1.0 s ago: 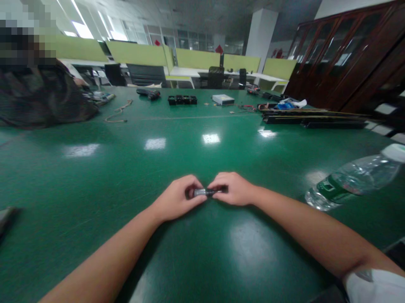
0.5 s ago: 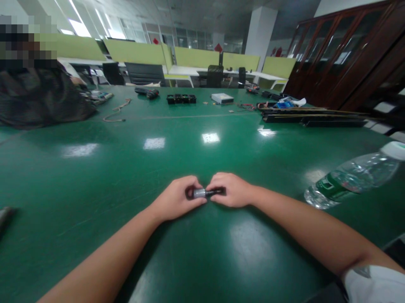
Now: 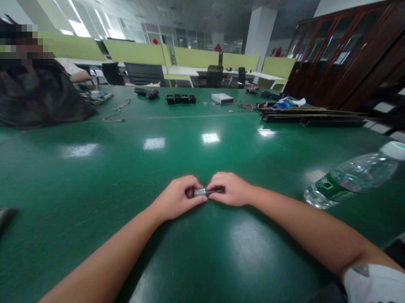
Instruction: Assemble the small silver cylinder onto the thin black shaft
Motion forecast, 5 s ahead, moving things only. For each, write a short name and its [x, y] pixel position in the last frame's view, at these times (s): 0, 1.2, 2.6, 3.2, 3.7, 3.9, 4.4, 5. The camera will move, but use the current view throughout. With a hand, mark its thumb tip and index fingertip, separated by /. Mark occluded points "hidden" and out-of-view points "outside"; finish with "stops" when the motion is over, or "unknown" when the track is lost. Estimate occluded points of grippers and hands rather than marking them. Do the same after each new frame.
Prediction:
right hand: [211, 196]/[207, 194] [215, 197]/[211, 194] [217, 195]/[215, 192] [213, 197]/[207, 194] [212, 196]/[207, 193] [213, 195]/[207, 193] [215, 195]/[210, 193] [215, 196]/[211, 194]

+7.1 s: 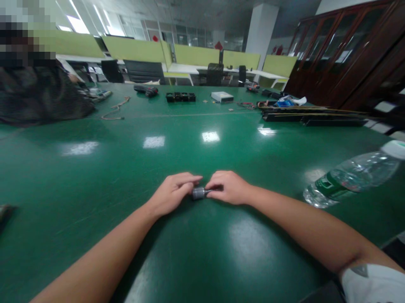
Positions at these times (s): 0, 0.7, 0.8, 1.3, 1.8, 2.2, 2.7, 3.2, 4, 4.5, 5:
left hand: [196, 183]/[204, 183] [202, 197]/[202, 191] stops
right hand: [207, 196]/[205, 193] [209, 194]/[205, 191] [209, 195]/[205, 191] [211, 194]/[208, 192] [214, 194]/[211, 193] [215, 194]/[213, 191] [221, 190]/[220, 188] [217, 191]/[216, 189] [210, 196]/[205, 192] stops

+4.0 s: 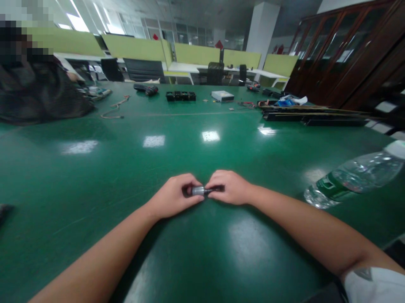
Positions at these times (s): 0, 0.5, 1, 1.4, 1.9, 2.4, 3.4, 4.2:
right hand: [210, 196]/[205, 192] [209, 195]/[204, 192] [212, 195]/[207, 193] [214, 194]/[209, 192] [213, 195]/[211, 192] [218, 192]/[216, 191] [210, 195]/[206, 191] [209, 195]/[205, 192]

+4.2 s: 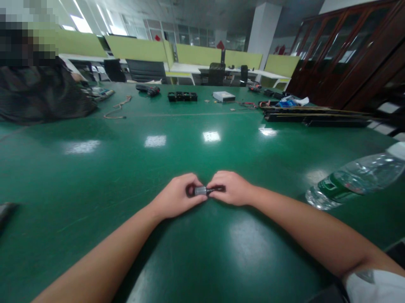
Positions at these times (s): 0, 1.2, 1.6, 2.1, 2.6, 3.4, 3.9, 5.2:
right hand: [211, 194]/[207, 192] [215, 194]/[213, 191] [225, 184]/[224, 184] [224, 188]/[222, 187] [213, 195]/[209, 191] [212, 194]/[208, 192] [212, 196]/[208, 193] [215, 194]/[212, 193]

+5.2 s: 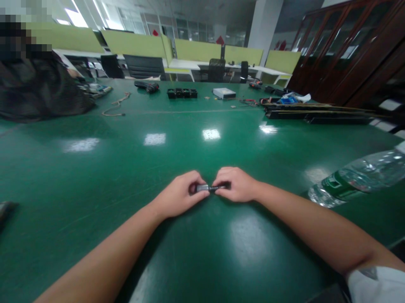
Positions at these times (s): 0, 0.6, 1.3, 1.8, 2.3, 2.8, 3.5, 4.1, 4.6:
right hand: [217, 192]/[214, 191] [219, 192]/[219, 189] [224, 189]/[224, 187] [217, 192]/[210, 190] [216, 193]/[209, 190] [215, 192]/[210, 190] [216, 193]/[216, 189] [224, 188]/[224, 185] [217, 192]/[211, 188]

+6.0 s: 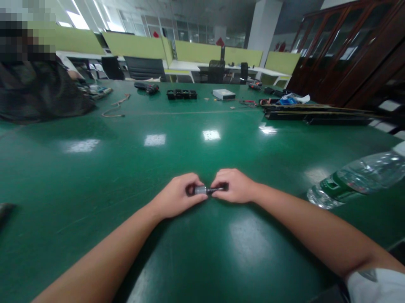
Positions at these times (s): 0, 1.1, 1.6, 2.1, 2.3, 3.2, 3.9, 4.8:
right hand: [214, 195]/[213, 192] [215, 192]/[213, 189] [215, 190]/[213, 188] [221, 184]/[219, 182] [219, 185]/[217, 183] [212, 193]/[207, 190] [213, 194]/[208, 191] [216, 193]/[211, 191]

